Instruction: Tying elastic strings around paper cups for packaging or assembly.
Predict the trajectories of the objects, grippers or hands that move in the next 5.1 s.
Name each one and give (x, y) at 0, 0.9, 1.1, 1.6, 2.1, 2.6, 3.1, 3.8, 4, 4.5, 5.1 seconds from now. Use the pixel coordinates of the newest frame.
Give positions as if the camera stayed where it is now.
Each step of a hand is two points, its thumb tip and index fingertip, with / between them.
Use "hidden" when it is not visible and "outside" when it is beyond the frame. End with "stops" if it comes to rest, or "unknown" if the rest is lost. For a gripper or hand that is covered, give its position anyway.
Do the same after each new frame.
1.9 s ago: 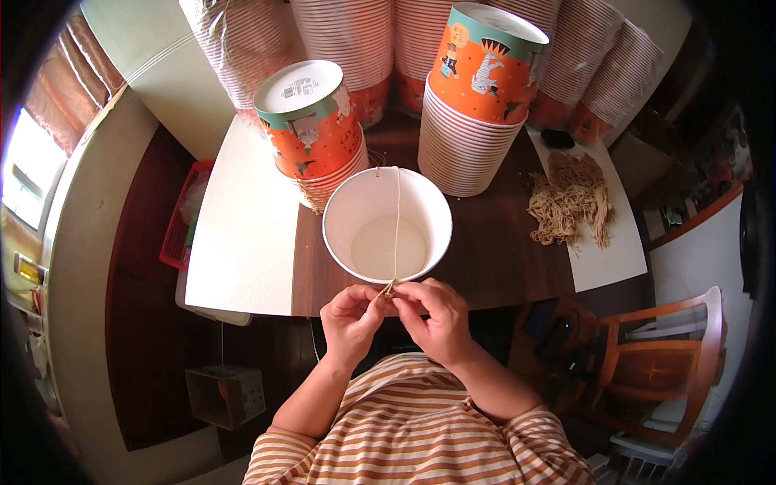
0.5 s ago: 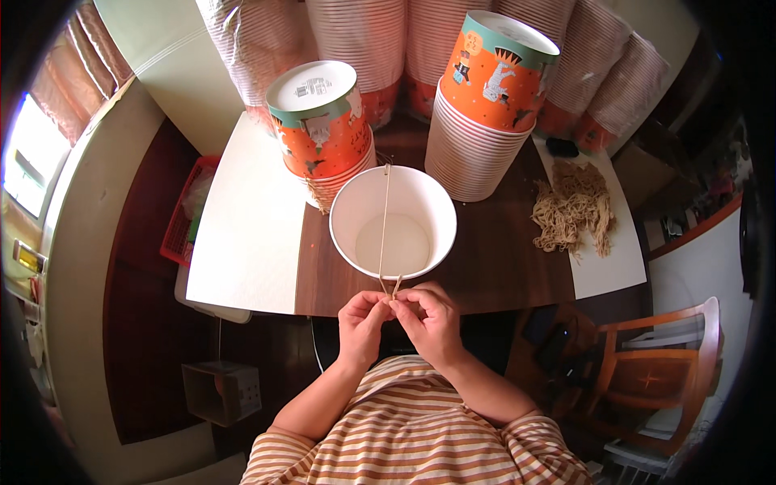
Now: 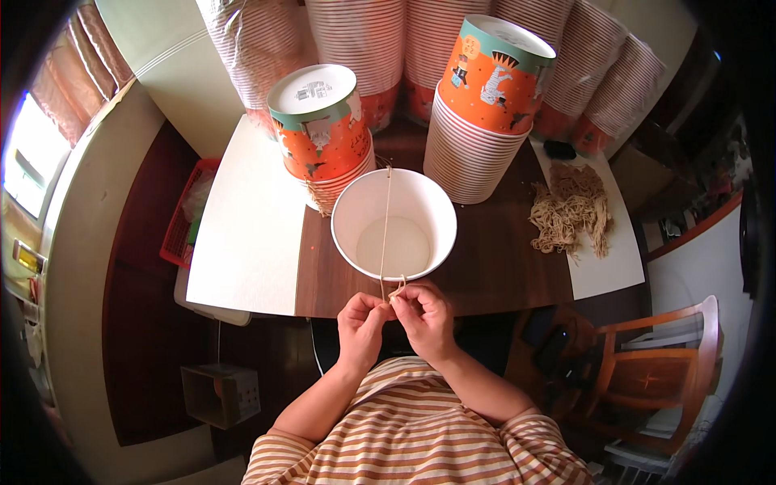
orange printed paper bucket: (394, 224) (345, 228) (342, 228) (359, 232) (387, 270) (425, 230) (433, 173) (456, 152) (465, 144) (447, 143) (421, 159)
tan elastic string: (384, 249) (352, 264) (349, 262) (351, 282) (342, 320) (347, 263) (421, 226) (377, 219) (389, 230) (410, 242) (422, 267)
left hand: (383, 303)/(385, 307) (379, 305)/(377, 304) (377, 309)/(377, 307) (355, 331)/(349, 321) (326, 266)/(332, 243) (334, 279)/(332, 218) (450, 305)/(443, 270) (404, 247)/(392, 229) (384, 234)/(369, 225) (361, 209)/(357, 200) (377, 213)/(361, 190)
right hand: (394, 299)/(396, 296) (400, 264)/(405, 262) (399, 252)/(401, 241) (417, 210)/(412, 196) (473, 275)/(477, 212) (499, 251)/(509, 240) (491, 238)/(500, 232) (547, 205)/(534, 190) (546, 201)/(532, 185) (541, 202)/(526, 189) (519, 226)/(516, 215)

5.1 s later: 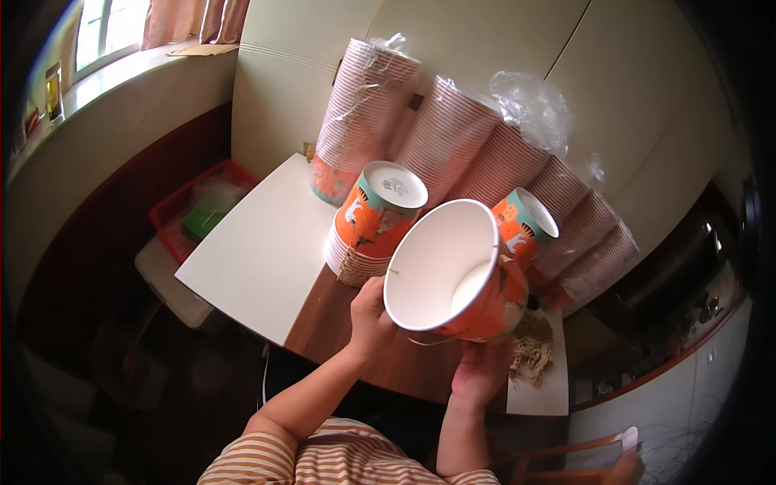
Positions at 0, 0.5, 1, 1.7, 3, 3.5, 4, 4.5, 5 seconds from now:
orange printed paper bucket: (453, 272) (434, 206) (399, 182) (381, 201) stops
tan elastic string: (424, 343) (417, 255) (401, 230) (394, 245) (397, 255) (380, 274) (374, 276) hidden hidden
left hand: (408, 295)/(405, 274) (452, 272)/(452, 266) (441, 235)/(452, 228) (445, 259)/(439, 246) (446, 261)/(432, 248) (412, 266)/(406, 259) (423, 330)/(424, 319) (385, 354)/(390, 349) (381, 355)/(387, 350)
right hand: (500, 334)/(498, 328) (479, 259)/(491, 252) (440, 194)/(443, 184) (427, 203)/(426, 194) (427, 209)/(419, 195) (426, 210)/(417, 193) (454, 215)/(457, 194) (532, 233)/(546, 224) (543, 209)/(554, 209)

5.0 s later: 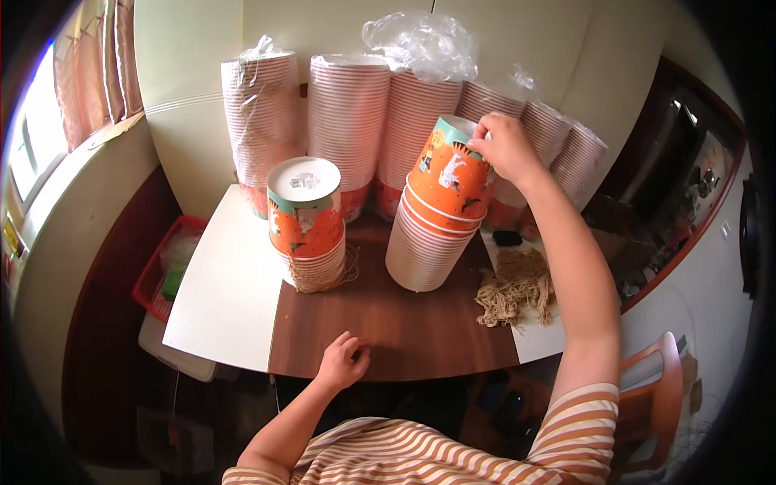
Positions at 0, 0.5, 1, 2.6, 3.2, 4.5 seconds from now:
orange printed paper bucket: (453, 167) (542, 170) (400, 324) (405, 372) (407, 345) (391, 328)
left hand: (366, 350)/(369, 343) (365, 332)/(368, 325) (351, 314)/(356, 295) (388, 327)/(386, 322) (365, 317)/(367, 311) (320, 310)/(318, 298)
right hand: (472, 145)/(484, 141) (601, 232)/(597, 231) (446, 351)/(441, 342) (426, 328)/(424, 326) (425, 296)/(419, 290) (580, 197)/(576, 202)

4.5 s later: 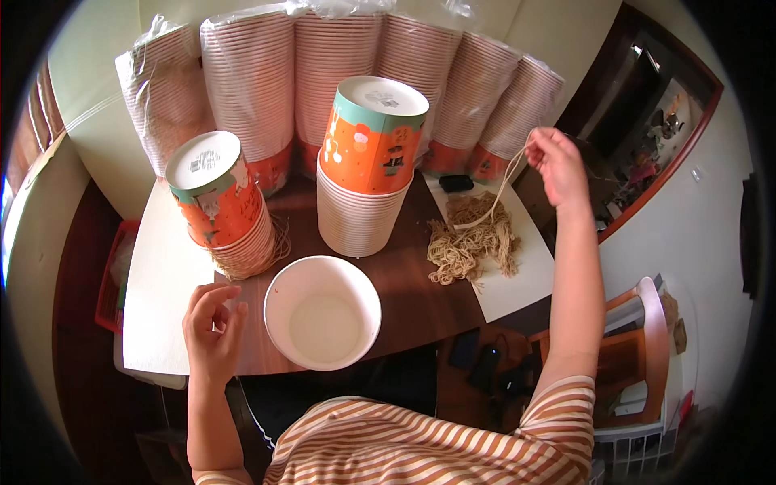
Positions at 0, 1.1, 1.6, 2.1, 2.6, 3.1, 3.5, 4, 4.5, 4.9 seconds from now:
tan elastic string: (500, 194) (380, 365) (351, 426) (349, 397) (352, 402) (347, 405) (351, 399) (347, 401) (321, 360) (294, 287)
left hand: (240, 308)/(235, 294) (320, 404)/(340, 412) (366, 417)/(375, 437) (333, 394)/(360, 407) (341, 404)/(352, 415) (346, 413)/(349, 415) (345, 409)/(346, 409) (340, 410)/(345, 409) (276, 351)/(279, 332) (265, 293)/(268, 284)
right hand: (534, 133)/(530, 138) (480, 306)/(477, 315) (357, 437)/(327, 389) (360, 400)/(355, 392) (363, 399)/(356, 386) (356, 414)/(345, 400) (361, 406)/(352, 399) (354, 404)/(349, 400) (310, 325)/(313, 325) (295, 285)/(301, 287)

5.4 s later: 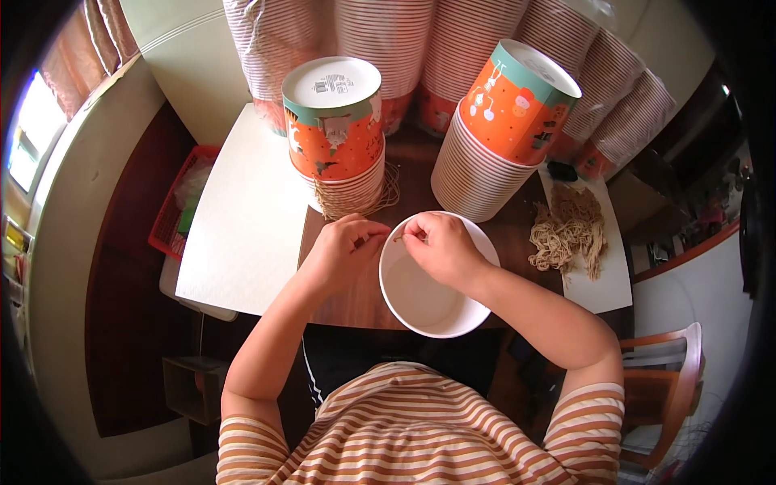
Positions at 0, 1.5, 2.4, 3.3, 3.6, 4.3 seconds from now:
orange printed paper bucket: (438, 275) (456, 265) (430, 255) (418, 259) stops
tan elastic string: (400, 238) (403, 314) (408, 318) (403, 320) (400, 323) (396, 326)
left hand: (380, 241)/(385, 230) (398, 339)/(397, 339) (404, 323)/(402, 313) (395, 328)/(396, 328) stops
right hand: (408, 236)/(412, 239) (411, 343)/(415, 336) (418, 326)/(422, 321) (410, 322)/(401, 317) stops

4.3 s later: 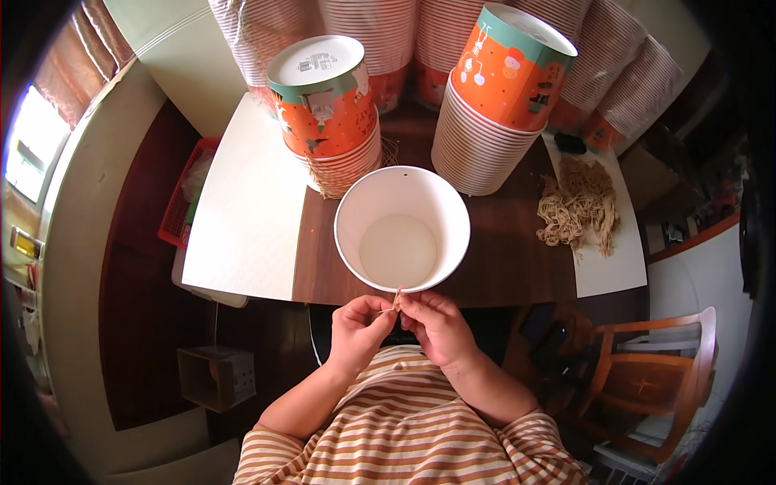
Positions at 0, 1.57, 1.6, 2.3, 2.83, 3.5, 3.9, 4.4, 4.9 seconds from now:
left hand: (393, 310)/(392, 309) (389, 309)/(390, 302) (389, 309)/(390, 303) (376, 307)/(376, 301) (373, 303)/(376, 296) (389, 313)/(384, 288) (383, 305)/(384, 299) (387, 308)/(388, 307) (393, 311)/(393, 308)

